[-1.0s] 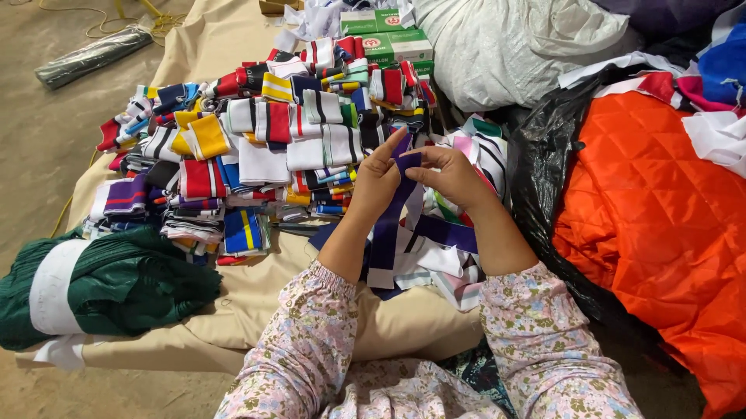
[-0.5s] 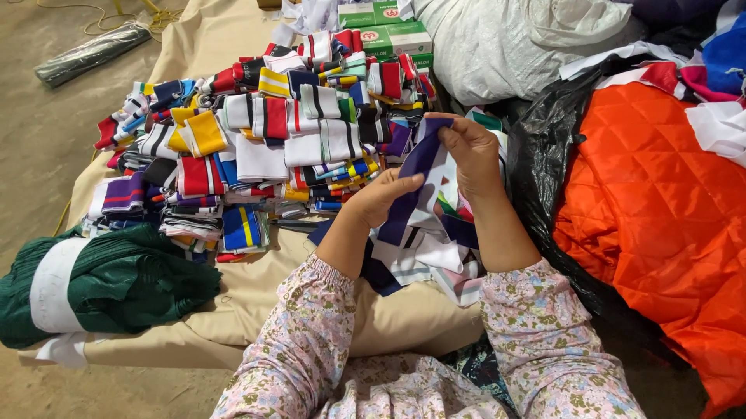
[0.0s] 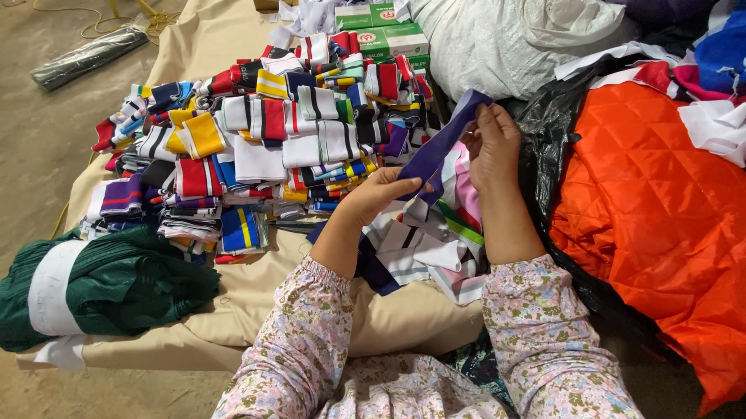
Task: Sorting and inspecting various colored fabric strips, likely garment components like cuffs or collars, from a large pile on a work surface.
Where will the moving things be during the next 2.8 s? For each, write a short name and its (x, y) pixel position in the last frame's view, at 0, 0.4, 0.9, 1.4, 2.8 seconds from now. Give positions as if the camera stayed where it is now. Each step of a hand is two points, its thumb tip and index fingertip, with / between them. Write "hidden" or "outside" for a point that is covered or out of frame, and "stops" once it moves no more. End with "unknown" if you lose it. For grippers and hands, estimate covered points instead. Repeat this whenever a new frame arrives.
purple fabric strip with white ends: (441, 145) (438, 149) (441, 154) (399, 179) (397, 180)
left hand: (421, 182)/(426, 185) (442, 196)/(445, 198) (430, 187)/(428, 194) (391, 156)/(408, 162) (373, 145)/(400, 155)
right hand: (478, 106)/(480, 114) (452, 115)/(455, 122) (482, 115)/(481, 115) (426, 170)/(408, 161) (416, 209)/(401, 193)

